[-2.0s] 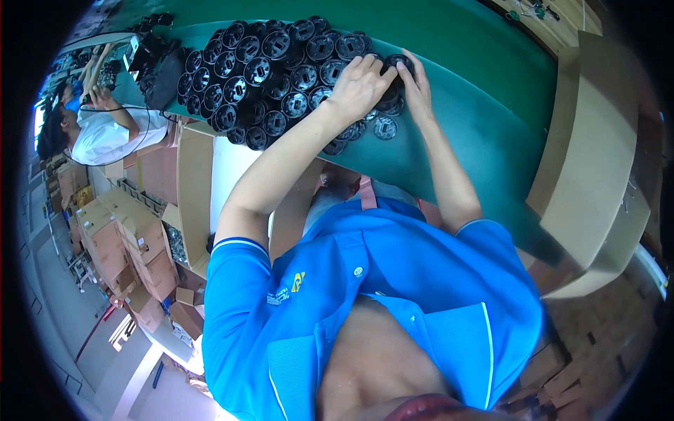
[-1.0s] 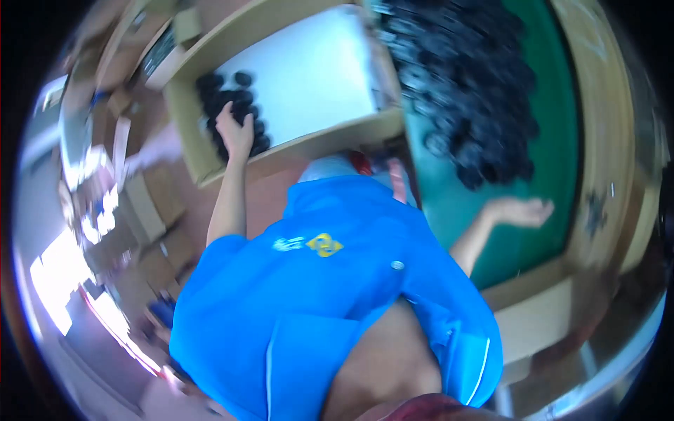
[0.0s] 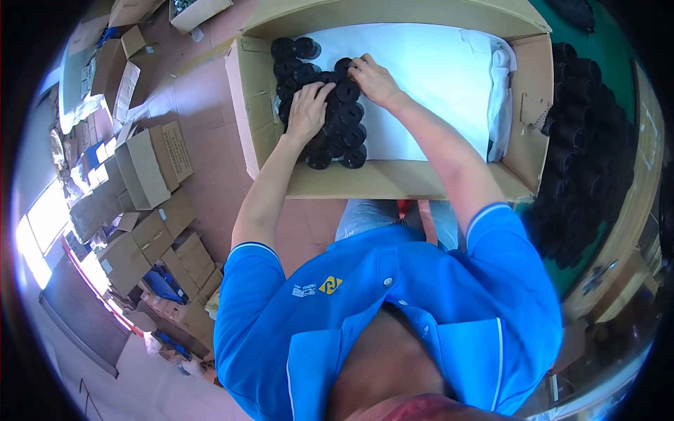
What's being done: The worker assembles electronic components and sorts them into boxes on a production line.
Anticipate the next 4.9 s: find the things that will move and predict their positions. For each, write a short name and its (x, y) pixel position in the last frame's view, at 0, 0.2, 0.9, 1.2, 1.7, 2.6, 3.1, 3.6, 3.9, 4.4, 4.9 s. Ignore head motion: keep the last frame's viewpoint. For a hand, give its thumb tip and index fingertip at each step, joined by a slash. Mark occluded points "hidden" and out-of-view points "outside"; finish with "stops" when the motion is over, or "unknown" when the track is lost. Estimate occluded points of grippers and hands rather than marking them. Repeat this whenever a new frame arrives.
bunch of black plastic housings: (343, 80) (338, 84) (412, 86) (575, 245) hidden hidden hidden hidden hidden hidden hidden
bunch of black plastic housings: hidden hidden hidden hidden hidden (321, 110) (362, 75) (585, 117) (593, 122) (591, 108) (598, 107)
bunch of black plastic housings: hidden hidden hidden hidden hidden (346, 133) (346, 134) (369, 117) (469, 195) (542, 227) (542, 226)
left hand: (325, 106)/(335, 90) (321, 120)/(326, 102) (325, 127)/(343, 114) (326, 116)/(339, 109) (329, 115)/(339, 107) (341, 119)/(339, 115) (343, 82)/(354, 73) (578, 104)/(586, 109) (594, 114)/(597, 122) (591, 110)/(598, 116) (589, 102)/(597, 109)
right hand: (358, 77)/(355, 72) (346, 87)/(341, 82) (419, 104)/(419, 97) (568, 262)/(577, 256) (586, 242)/(593, 227) (344, 154)/(345, 151) (339, 143)/(340, 142) (362, 126)/(364, 123) (463, 214)/(472, 204) (534, 241)/(542, 235) (534, 240)/(540, 234)

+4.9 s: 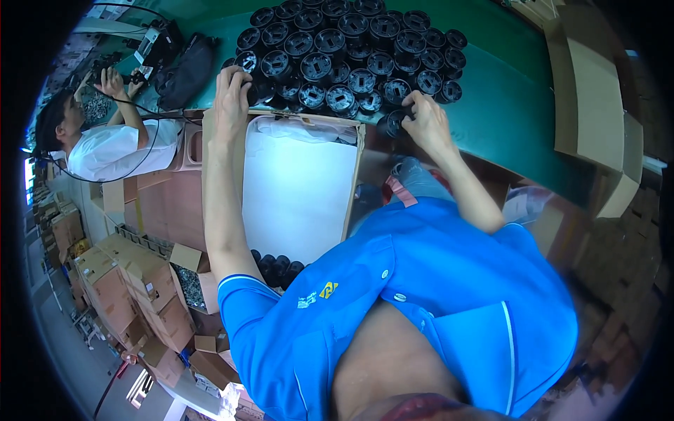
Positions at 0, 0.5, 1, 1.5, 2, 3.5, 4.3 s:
bunch of black plastic housings: (249, 76) (246, 80) (246, 81) (388, 131) (395, 91) hidden hidden
bunch of black plastic housings: (397, 107) (376, 90) (376, 53) hidden hidden hidden hidden
bunch of black plastic housings: hidden hidden hidden hidden hidden (259, 263) (249, 244)
left hand: (248, 86)/(250, 78) (244, 85)/(248, 77) (241, 85)/(243, 77) (374, 119)/(376, 113) (390, 95)/(387, 86) (286, 259)/(274, 263) (279, 260)/(274, 254)
right hand: (412, 118)/(409, 107) (385, 80)/(382, 71) (376, 61)/(378, 45) (399, 151)/(408, 114) (401, 129)/(407, 94) (260, 260)/(256, 259) (251, 241)/(252, 237)

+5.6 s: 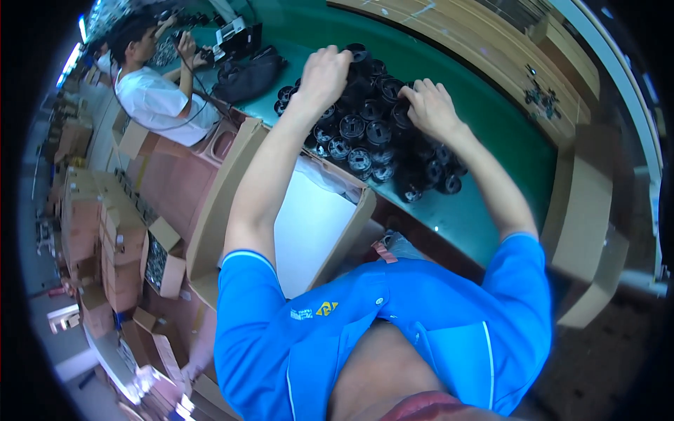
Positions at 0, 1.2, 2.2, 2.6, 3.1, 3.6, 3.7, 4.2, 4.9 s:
bunch of black plastic housings: hidden (259, 301) (258, 286) (269, 255) (481, 210) (470, 170) (470, 169) (487, 172) hidden
bunch of black plastic housings: hidden (280, 312) (286, 300) (282, 304) (270, 293) (404, 207) (448, 194) (469, 145) hidden
left hand: (338, 72)/(342, 66) (276, 318)/(264, 316) (288, 306)/(287, 302) (288, 300)/(285, 294) (268, 286)/(267, 279) (383, 221)/(391, 212) (427, 199)/(436, 194) (457, 144)/(461, 144) (295, 225)/(278, 224)
right hand: (416, 103)/(408, 95) (301, 212)/(290, 209) (264, 283)/(262, 284) (288, 258)/(277, 254) (485, 218)/(487, 210) (475, 174)/(476, 166) (473, 175)/(475, 165) (489, 172)/(495, 163) (461, 187)/(467, 174)

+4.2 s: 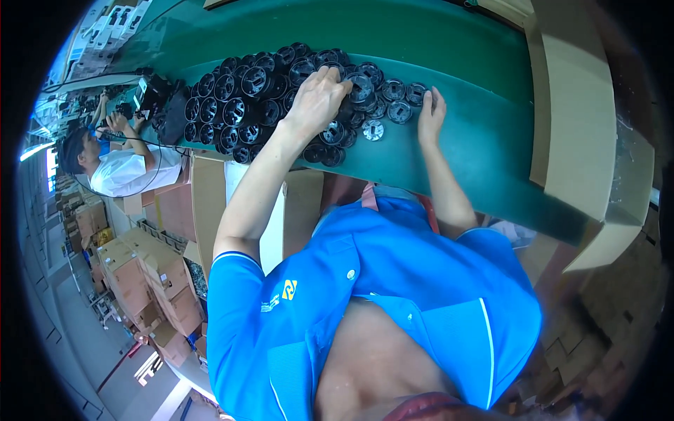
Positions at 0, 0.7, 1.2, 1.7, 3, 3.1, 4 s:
white liner sheet: (265, 221) (265, 221) (265, 221) (265, 221) (482, 325) (482, 339) (490, 262)
left hand: (337, 93)/(344, 90) (264, 220)/(252, 223) (281, 268)/(281, 283) (271, 278)/(272, 283) (344, 269)/(360, 257) (361, 265)/(375, 256) (395, 203)/(394, 195)
right hand: (408, 99)/(414, 83) (356, 142)/(360, 122) (281, 166)/(283, 157) (282, 159)/(283, 152) (454, 312)/(463, 316) (450, 322)/(458, 323) (480, 297)/(482, 296)

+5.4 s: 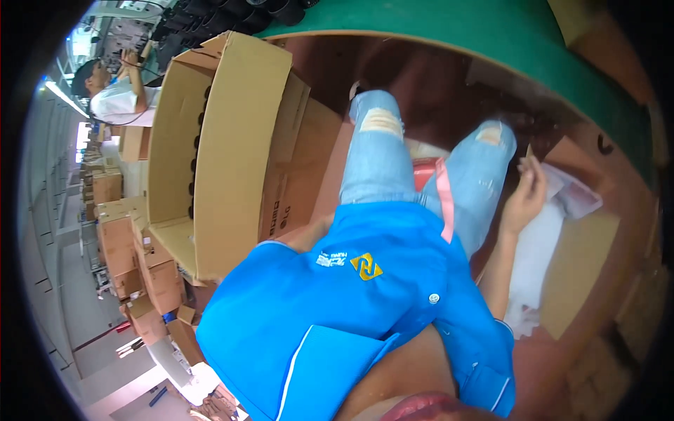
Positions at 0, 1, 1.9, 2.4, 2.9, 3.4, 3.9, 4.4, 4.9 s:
red plastic stool: (423, 174) hidden hidden hidden (375, 176) stops
left hand: (351, 218)/(351, 218) (373, 40)/(385, 45) unknown

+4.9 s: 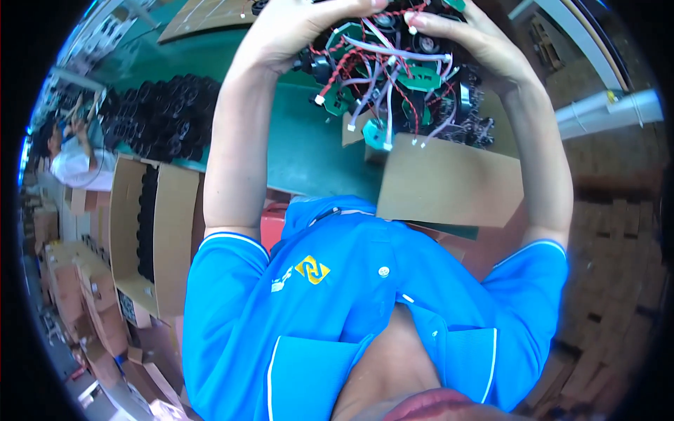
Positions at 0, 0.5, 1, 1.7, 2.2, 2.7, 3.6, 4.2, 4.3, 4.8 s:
bundle of wired circuit boards: (384, 63) (278, 82) (305, 133) (282, 132) (282, 132) (282, 132) (282, 132) hidden hidden hidden
small black wired component: hidden hidden (289, 65) (289, 65) (316, 67) hidden hidden hidden hidden hidden
red plastic stool: (273, 226) (273, 226) (273, 226) (273, 226) (273, 226) (273, 226) (254, 273) (240, 272) stops
left hand: (381, 11)/outside (267, 76)/(258, 53) (302, 136)/(299, 116) (241, 158)/(230, 151) (239, 179)/(236, 172) (244, 233)/(244, 233) (256, 248)/(259, 249) (237, 273)/(237, 274) (235, 273)/(235, 273) (237, 269)/(236, 268)
right hand: (412, 27)/(405, 1) (273, 82)/(297, 50) (319, 146)/(339, 114) (329, 116)/(332, 97) (326, 69)/(317, 64) (339, 76)/(333, 64) (188, 247)/(175, 250) (161, 246)/(156, 246) (159, 241)/(154, 243) (149, 203)/(141, 204)

